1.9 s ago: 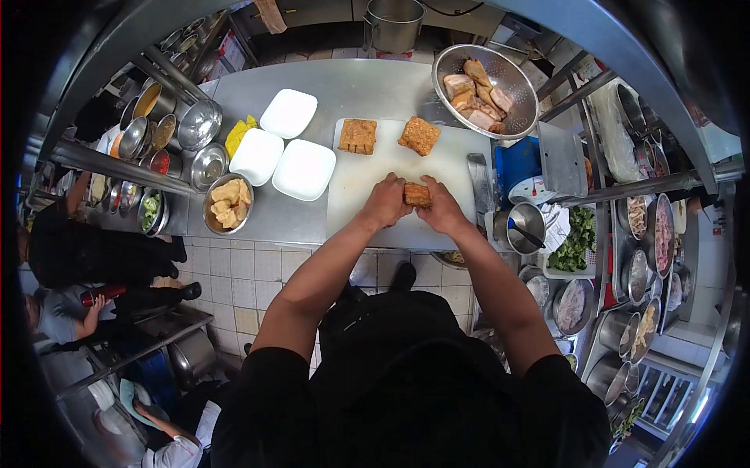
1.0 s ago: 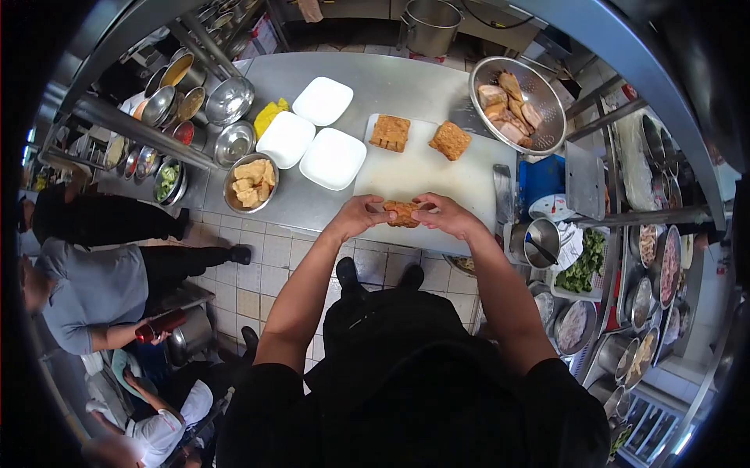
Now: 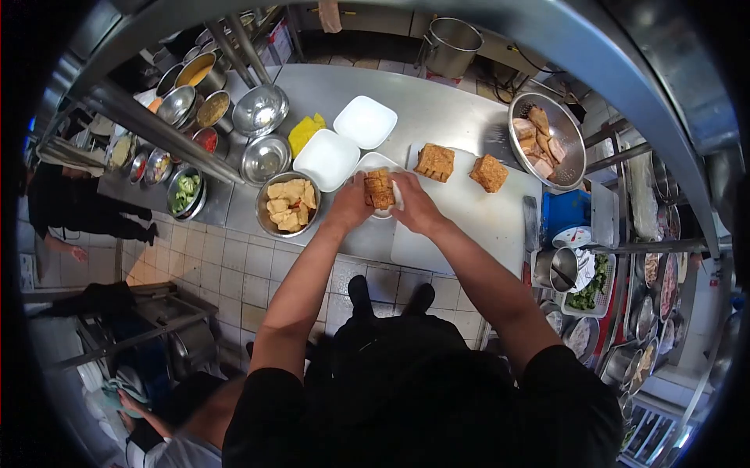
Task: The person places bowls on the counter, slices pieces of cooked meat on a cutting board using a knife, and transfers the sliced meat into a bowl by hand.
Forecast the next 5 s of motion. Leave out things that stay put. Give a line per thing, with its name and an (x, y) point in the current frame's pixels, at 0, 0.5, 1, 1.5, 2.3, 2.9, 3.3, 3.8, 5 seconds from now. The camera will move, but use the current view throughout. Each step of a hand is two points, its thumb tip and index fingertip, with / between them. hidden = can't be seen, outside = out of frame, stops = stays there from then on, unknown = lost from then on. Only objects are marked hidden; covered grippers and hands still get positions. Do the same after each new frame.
cleaver knife with red handle: (531, 226) (531, 228) (511, 259) (491, 259) (538, 257) (487, 235) (463, 231) (458, 216) (471, 238)
scored roast pork belly block: (435, 161) (443, 165) (470, 220) (466, 230) (466, 208) (464, 227) (465, 230) (469, 230) (473, 231)
left hand: (371, 206)/(361, 173) (435, 179)/(442, 140) (459, 230)/(458, 202) (457, 246)/(459, 212) (467, 207)/(465, 198) (452, 252)/(460, 217) (446, 247)/(447, 221) (456, 247)/(458, 221) (464, 253)/(466, 230)
right hand: (399, 212)/(395, 178) (521, 269)/(535, 253) (504, 299)/(510, 289) (487, 297)/(487, 289) (523, 282)/(525, 279) (493, 274)/(496, 267) (467, 265)/(472, 260) (462, 259)/(467, 250) (482, 271)/(484, 262)

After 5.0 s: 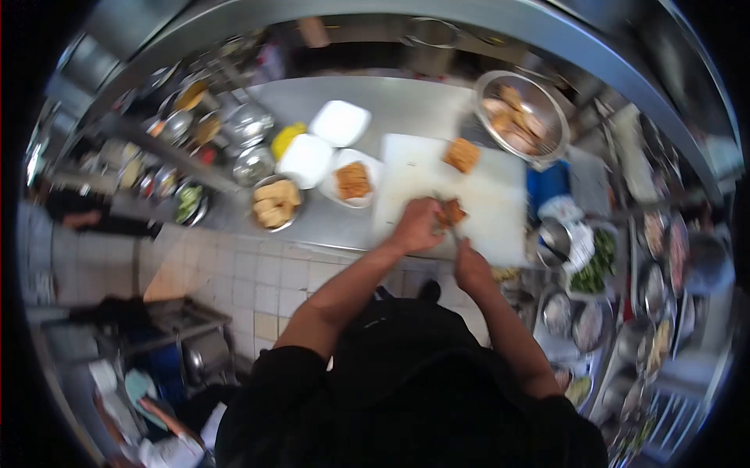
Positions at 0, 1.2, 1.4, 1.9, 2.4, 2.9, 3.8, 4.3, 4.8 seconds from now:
cleaver knife with red handle: (449, 220) (470, 210) (468, 205) (455, 216) (474, 262) (510, 265) (479, 235) (458, 233) (408, 205)
scored roast pork belly block: (449, 213) (453, 212) (452, 212) (453, 211) (455, 208) (426, 217) (431, 204) (409, 225) (411, 225)
left hand: (441, 235)/(440, 211) (452, 229)/(450, 211) (448, 231)/(447, 212) (451, 228)/(448, 206) (457, 222)/(451, 192) (477, 231)/(472, 199) (431, 218)/(423, 184) (401, 236)/(414, 211) (411, 238)/(409, 221)
right hand: (462, 252)/(465, 243) (481, 241)/(486, 241) (481, 239)/(486, 240) (470, 249)/(471, 244) (487, 294)/(493, 290) (509, 298)/(514, 301) (486, 266)/(490, 266) (469, 261)/(474, 259) (427, 239)/(431, 235)

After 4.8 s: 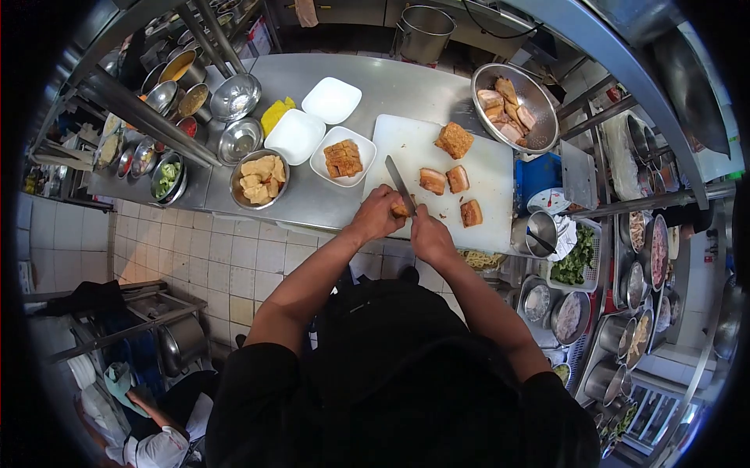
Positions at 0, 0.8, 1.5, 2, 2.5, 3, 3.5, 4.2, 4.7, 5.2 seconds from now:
cleaver knife with red handle: (401, 186) (394, 189) (416, 190) (420, 211) (460, 217) (470, 219) (442, 182) (439, 188) (428, 187) (445, 190)
scored roast pork belly block: (402, 207) (402, 206) (404, 205) (408, 208) (418, 206) (436, 180) (435, 204) stops
left hand: (402, 220)/(400, 203) (398, 222)/(394, 207) (403, 219)/(398, 195) (409, 219)/(408, 200) (417, 220)/(420, 187) (426, 199)/(435, 164) (431, 217)/(436, 195) (428, 218)/(429, 198) (426, 219)/(425, 201) (440, 219)/(441, 198)
right hand: (418, 222)/(422, 218) (413, 225)/(418, 221) (425, 223)/(431, 221) (436, 242)/(438, 234) (462, 249)/(469, 246) (477, 249)/(482, 248) (450, 219)/(454, 216) (450, 223)/(454, 218) (444, 226)/(447, 221) (461, 225)/(463, 219)

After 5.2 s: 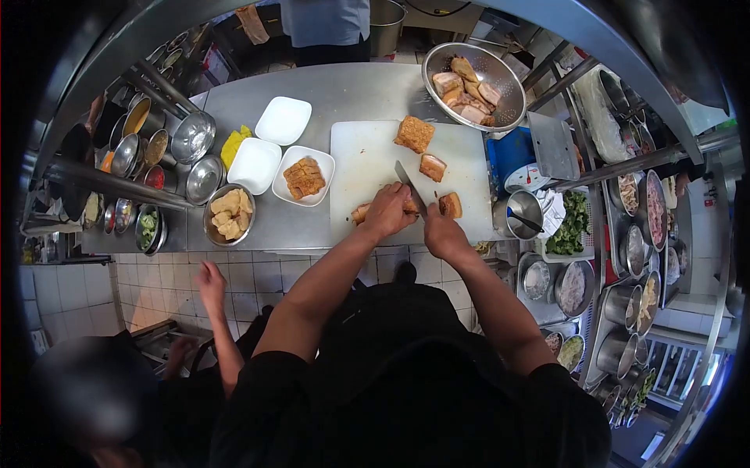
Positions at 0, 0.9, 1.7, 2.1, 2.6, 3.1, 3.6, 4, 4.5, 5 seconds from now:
cleaver knife with red handle: (411, 190) (451, 234) (438, 183) (440, 197) (436, 182) (426, 186) (443, 185) (446, 192) (487, 236) (473, 196)
scored roast pork belly block: (410, 205) (410, 207) (432, 201) (430, 201) (429, 203) (435, 200) (443, 202) (438, 200) (432, 206) (455, 203)
left hand: (413, 219)/(409, 197) (416, 219)/(413, 179) (431, 214)/(431, 190) (431, 214)/(428, 195) (427, 215)/(423, 193) (425, 217)/(423, 201) (441, 213)/(438, 195) (439, 213)/(436, 191) (440, 216)/(439, 189) (455, 216)/(457, 189)
right hand: (433, 223)/(435, 216) (464, 264)/(470, 261) (452, 216)/(457, 213) (457, 228)/(459, 221) (449, 217)/(453, 212) (442, 224)/(445, 215) (459, 218)/(464, 210) (458, 224)/(464, 219) (485, 265)/(491, 264) (480, 229)/(485, 227)

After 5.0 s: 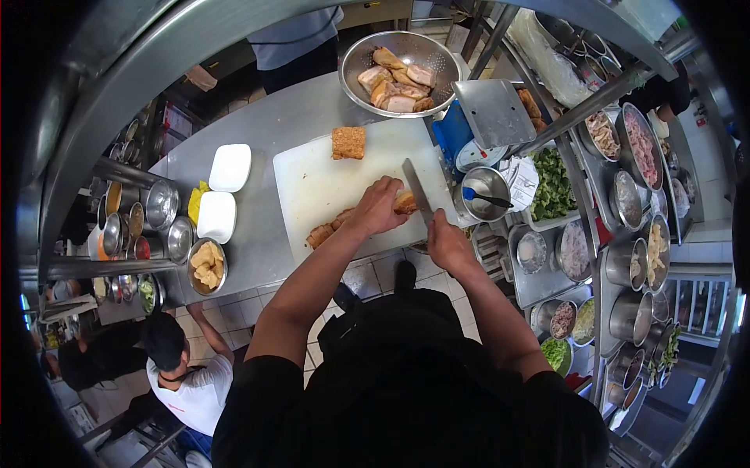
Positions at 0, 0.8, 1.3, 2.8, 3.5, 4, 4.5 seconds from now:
cleaver knife with red handle: (417, 192) (396, 186) (409, 211) (419, 168) (408, 165) stops
scored roast pork belly block: (404, 202) (404, 203) (404, 202) (403, 203) (388, 194) (375, 212) (375, 197)
left hand: (408, 215)/(402, 187) (404, 220)/(397, 203) (401, 222)/(394, 208) (402, 221)/(388, 189) (382, 213)/(376, 194) (372, 233)/(361, 207) (368, 219)/(362, 194)
right hand: (434, 224)/(440, 219) (420, 219)/(423, 210) (431, 235)/(434, 225) (434, 210)/(438, 196) (404, 205)/(392, 182) (388, 226)/(382, 194) (386, 212)/(380, 182)

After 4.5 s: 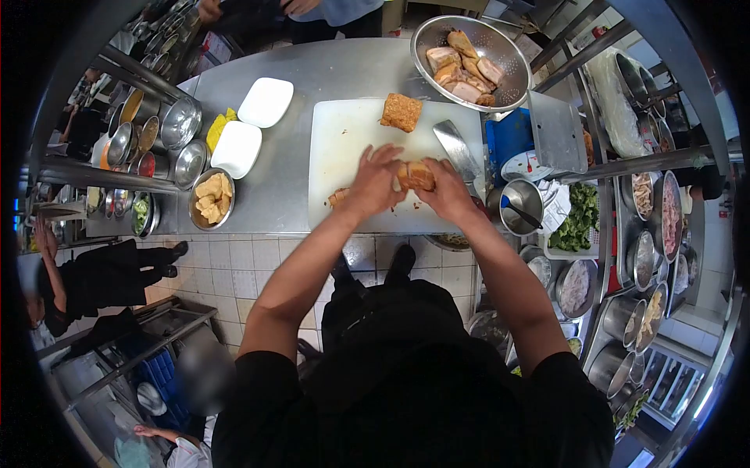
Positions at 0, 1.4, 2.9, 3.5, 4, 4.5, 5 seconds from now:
cleaver knife with red handle: (457, 153) (457, 153) (457, 153) (457, 153) (462, 157) (460, 175) (373, 207)
scored roast pork belly block: (415, 175) (388, 175) (265, 157) (244, 148) stops
white square bowl: (266, 102) (266, 102) (266, 102) (266, 102) (275, 100) (329, 117) (332, 111)
left hand: (401, 195)/(402, 168) (369, 196)/(370, 165) (261, 177)/(251, 154) (244, 167)/(226, 137) (287, 121)/(290, 122) (382, 127)/(384, 90) (409, 133)/(422, 98)
right hand: (421, 194)/(425, 162) (391, 182)/(398, 169) (269, 173)/(264, 145) (253, 164)/(248, 133) (470, 203)/(483, 182) (457, 217)/(469, 207) (389, 247)/(393, 238)

